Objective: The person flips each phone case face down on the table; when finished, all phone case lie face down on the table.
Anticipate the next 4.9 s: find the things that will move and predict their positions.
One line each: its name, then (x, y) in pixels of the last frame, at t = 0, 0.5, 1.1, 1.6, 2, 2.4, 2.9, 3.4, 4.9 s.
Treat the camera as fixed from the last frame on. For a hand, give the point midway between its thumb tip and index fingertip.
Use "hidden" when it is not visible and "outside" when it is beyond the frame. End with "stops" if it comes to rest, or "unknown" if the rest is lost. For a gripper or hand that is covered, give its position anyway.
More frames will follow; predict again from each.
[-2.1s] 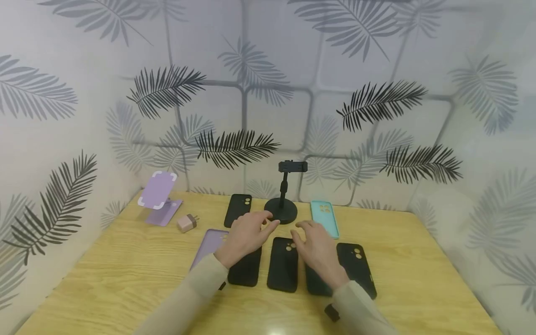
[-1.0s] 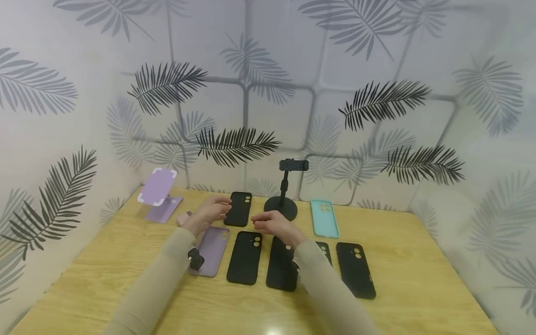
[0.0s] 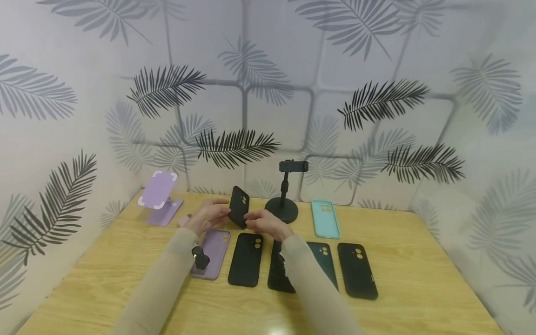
left hand: (234, 202) (242, 202) (245, 205) (238, 207) (235, 204) (233, 203) (230, 209) (216, 226) (215, 223)
right hand: (249, 215) (246, 207) (247, 206) (252, 211) (251, 215) (252, 214) (248, 215) (233, 240) (222, 241)

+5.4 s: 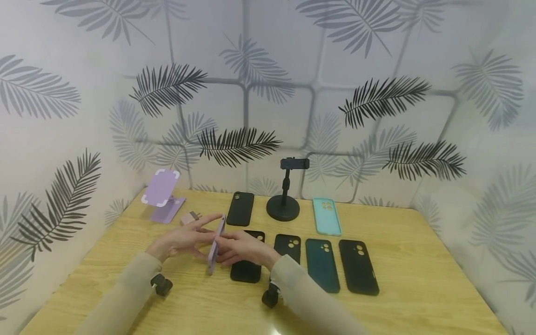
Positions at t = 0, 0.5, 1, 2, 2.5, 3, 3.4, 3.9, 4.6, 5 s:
left hand: (224, 220) (224, 227) (215, 231) (212, 231) (218, 223) (234, 230) (242, 234) (243, 227) (250, 222) (252, 226)
right hand: (220, 232) (225, 229) (228, 234) (231, 243) (244, 235) (262, 237) (265, 241) (263, 241) (252, 235) (252, 232)

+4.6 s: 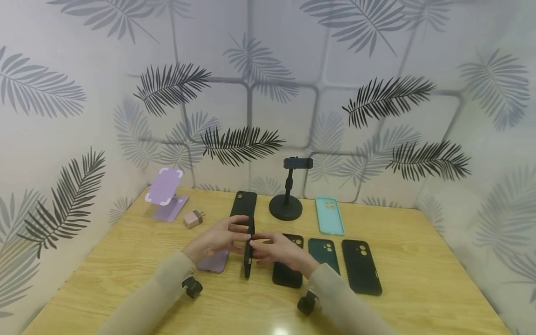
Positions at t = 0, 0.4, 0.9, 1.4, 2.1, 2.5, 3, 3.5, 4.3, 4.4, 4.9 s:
black phone case: (288, 261) (288, 261) (288, 261) (288, 261) (288, 261) (288, 261) (288, 261) (287, 260) (283, 254) stops
left hand: (253, 222) (254, 225) (254, 228) (250, 229) (252, 226) (263, 228) (275, 235) (278, 237) (277, 230) (277, 229) (280, 227)
right hand: (255, 234) (254, 232) (265, 230) (268, 238) (271, 238) (287, 236) (305, 241) (301, 244) (291, 242) (289, 241) (284, 238)

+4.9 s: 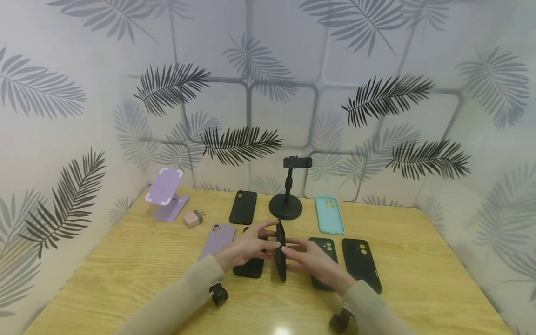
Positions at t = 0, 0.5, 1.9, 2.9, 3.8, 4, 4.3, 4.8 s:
left hand: (280, 226) (283, 234) (276, 235) (294, 232) (310, 246) (310, 242) (308, 238) (310, 236)
right hand: (284, 237) (286, 235) (300, 245) (326, 242) (334, 251) (331, 250) (329, 249) (322, 243)

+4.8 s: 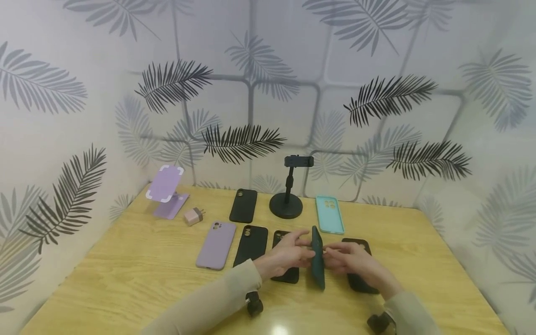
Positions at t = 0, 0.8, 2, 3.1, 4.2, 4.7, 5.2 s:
left hand: (310, 235) (320, 240) (315, 242) (320, 219) (319, 213) (331, 215) (327, 217)
right hand: (322, 242) (322, 238) (332, 249) (339, 223) (339, 219) (332, 209) (336, 208)

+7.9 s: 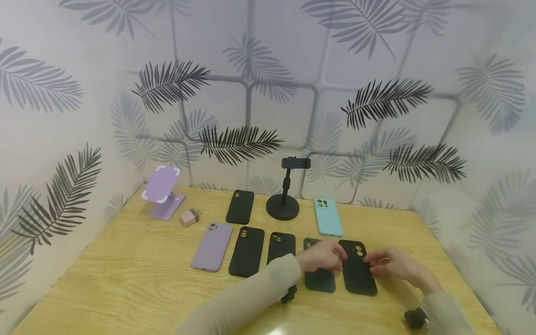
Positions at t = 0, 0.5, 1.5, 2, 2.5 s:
right hand: (361, 258) (359, 258) (347, 243) (357, 244) (360, 251)

